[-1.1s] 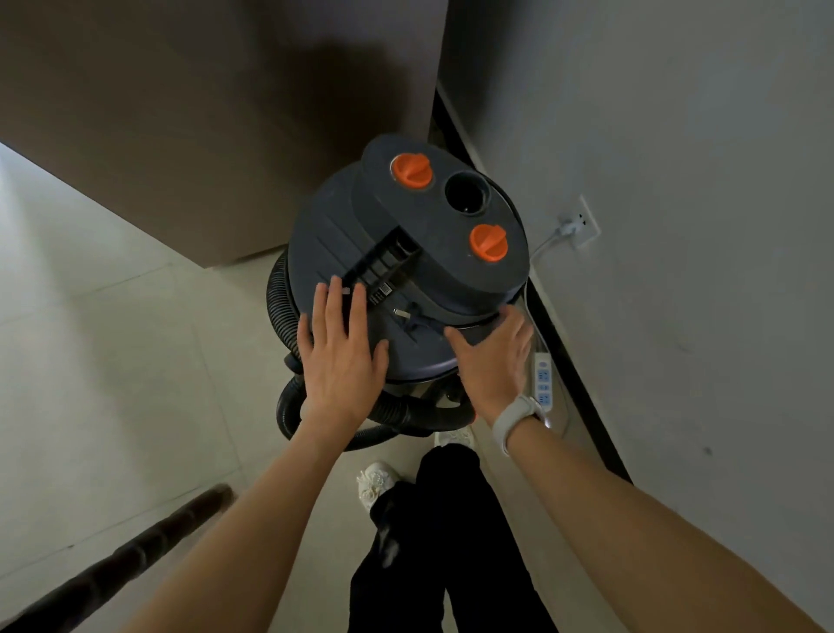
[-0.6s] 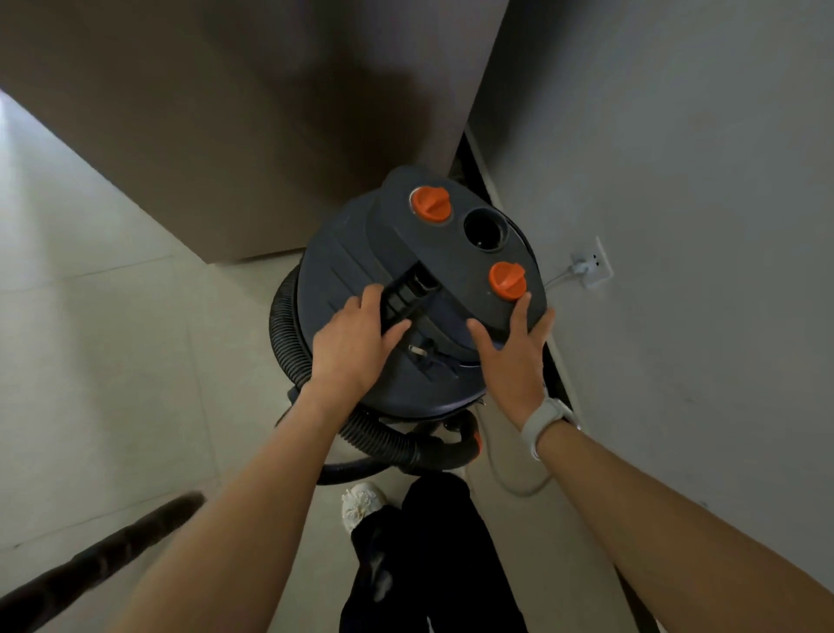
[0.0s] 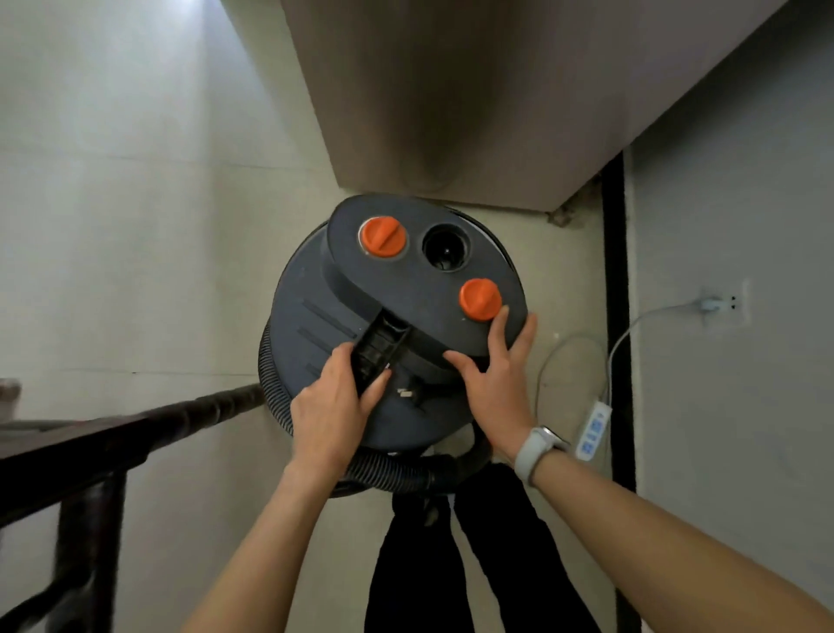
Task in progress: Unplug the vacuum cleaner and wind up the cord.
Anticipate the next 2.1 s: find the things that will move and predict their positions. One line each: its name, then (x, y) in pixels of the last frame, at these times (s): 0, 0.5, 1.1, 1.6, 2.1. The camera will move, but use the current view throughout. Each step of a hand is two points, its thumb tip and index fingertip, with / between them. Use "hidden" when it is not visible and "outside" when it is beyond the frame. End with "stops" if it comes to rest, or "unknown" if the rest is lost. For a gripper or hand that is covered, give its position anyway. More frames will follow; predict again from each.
dark grey canister vacuum cleaner with orange knobs: (395, 329) (231, 251) (113, 119) (11, 50) outside
left hand: (387, 368)/(353, 348) (227, 281)/(185, 266) (102, 138)/(64, 133) (4, 80)/outside outside
right hand: (446, 349)/(501, 303) (282, 234)/(319, 171) (158, 103)/(205, 50) (60, 40)/outside outside

